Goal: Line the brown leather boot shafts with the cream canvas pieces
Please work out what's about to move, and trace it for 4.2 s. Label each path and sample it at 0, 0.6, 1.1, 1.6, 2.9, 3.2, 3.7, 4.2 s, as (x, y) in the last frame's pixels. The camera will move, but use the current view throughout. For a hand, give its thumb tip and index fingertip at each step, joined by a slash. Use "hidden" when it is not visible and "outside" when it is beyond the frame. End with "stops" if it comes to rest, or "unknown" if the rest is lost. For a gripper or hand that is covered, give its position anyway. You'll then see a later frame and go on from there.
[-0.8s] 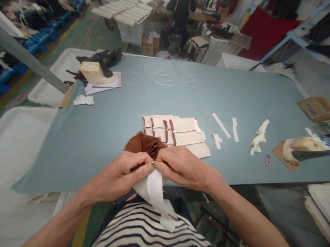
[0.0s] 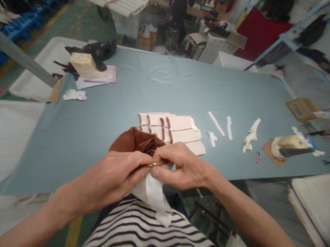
brown leather boot shaft with cream canvas lining: (142, 166) (147, 170) (148, 173) (157, 182) (156, 190) (157, 188) (154, 203) (155, 214)
white fabric strip: (156, 195) (150, 193) (149, 207) (153, 226) (108, 196) hidden hidden hidden
left hand: (145, 167)/(152, 168) (140, 170)/(150, 168) (153, 182)/(135, 189) (159, 195)/(130, 209) (161, 174)/(153, 174) (162, 172)/(153, 176) (145, 175)/(152, 180) unknown
right hand: (155, 169)/(162, 173) (150, 166)/(161, 171) (153, 180)/(153, 188) (152, 200)/(159, 207) (158, 170)/(169, 173) (161, 170)/(170, 175) (160, 175)/(163, 179) (160, 184)/(164, 189)

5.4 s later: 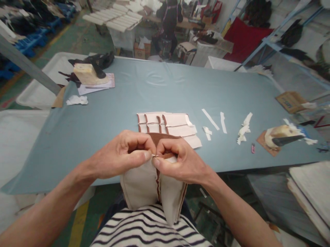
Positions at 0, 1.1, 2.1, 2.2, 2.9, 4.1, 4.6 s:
brown leather boot shaft with cream canvas lining: (154, 177) (157, 181) (155, 177) (156, 178) (152, 186) (158, 184) (150, 178)
left hand: (149, 156)/(148, 162) (142, 166)/(152, 166) (149, 167)/(144, 172) (147, 168)/(141, 173) (145, 179)/(110, 199) (148, 157)/(152, 164) (142, 160)/(142, 171)
right hand: (154, 163)/(163, 163) (156, 163)/(156, 165) (161, 163)/(155, 170) (163, 165)/(155, 172) (161, 154)/(165, 153) (159, 157)/(163, 157) (145, 165)/(155, 160)

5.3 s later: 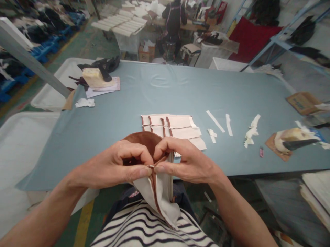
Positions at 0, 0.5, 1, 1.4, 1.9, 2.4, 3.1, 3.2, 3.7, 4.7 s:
brown leather boot shaft with cream canvas lining: (155, 178) (156, 174) (154, 172) (153, 170) (154, 166) (157, 168) (146, 171) (147, 164) (160, 174) (157, 169)
left hand: (150, 169)/(146, 177) (150, 161)/(146, 172) (149, 154)/(153, 161) (140, 159)/(155, 161) (147, 155)/(139, 169) (153, 159)/(140, 168) (122, 150)/(116, 161) (124, 143)/(125, 150) (151, 149)/(154, 156) (150, 146)/(147, 155)
right hand: (151, 168)/(157, 165) (164, 153)/(163, 162) (160, 159)/(162, 159) (159, 159)/(159, 161) (160, 157)/(161, 162) (160, 161)/(159, 168) (164, 154)/(171, 157) (166, 153)/(172, 158) (164, 154)/(166, 160) (159, 147)/(161, 150)

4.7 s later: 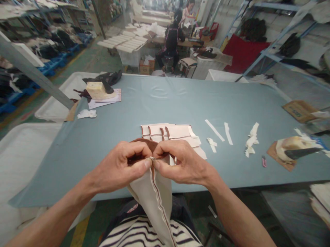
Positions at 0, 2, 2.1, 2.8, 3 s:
brown leather boot shaft with cream canvas lining: (155, 185) (157, 193) (156, 193) (160, 192) (160, 193)
left hand: (148, 161)/(145, 170) (150, 173)/(140, 182) (149, 172)/(141, 179) (152, 173)/(137, 184) (155, 169)/(137, 180)
right hand: (157, 162)/(159, 165) (161, 170)/(158, 175) (160, 170)/(156, 175) (153, 160)/(165, 172) (152, 159)/(158, 166)

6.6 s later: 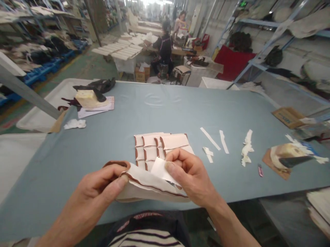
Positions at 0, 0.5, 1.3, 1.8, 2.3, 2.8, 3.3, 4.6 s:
brown leather boot shaft with cream canvas lining: (144, 184) (125, 227) (121, 226) (121, 207) (123, 203) (121, 206) (118, 203) (118, 235)
white fabric strip: (163, 171) (131, 202) (135, 192) (138, 210) (136, 194) (138, 197) (136, 197) outside
left hand: (128, 177)/(127, 190) (125, 196)/(116, 216) (127, 205)/(130, 219) (123, 193)/(127, 209) (127, 187)/(130, 205) (126, 188)/(130, 204) (124, 201)/(132, 198) (118, 216)/(128, 228)
right hand: (162, 162)/(167, 169) (124, 195)/(133, 192) (129, 197)/(127, 198) (136, 203)/(134, 214) (136, 187)/(139, 194) (134, 188)/(136, 192) (130, 190)/(135, 192) (119, 224)/(117, 208)

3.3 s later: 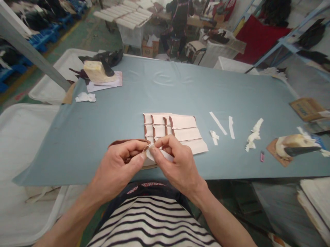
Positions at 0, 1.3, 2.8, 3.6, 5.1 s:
brown leather boot shaft with cream canvas lining: (142, 156) (150, 173) (158, 180) (163, 201) (121, 166)
white fabric strip: (157, 154) (158, 180) (160, 181) (167, 219) (132, 162)
left hand: (148, 155)/(152, 156) (148, 160)/(156, 171) (152, 163)/(144, 175) (168, 198)/(132, 212) (108, 144)/(101, 160)
right hand: (152, 148)/(155, 150) (151, 164)/(148, 154) (163, 161)/(159, 166) (148, 212)/(169, 188) (147, 177)/(155, 184)

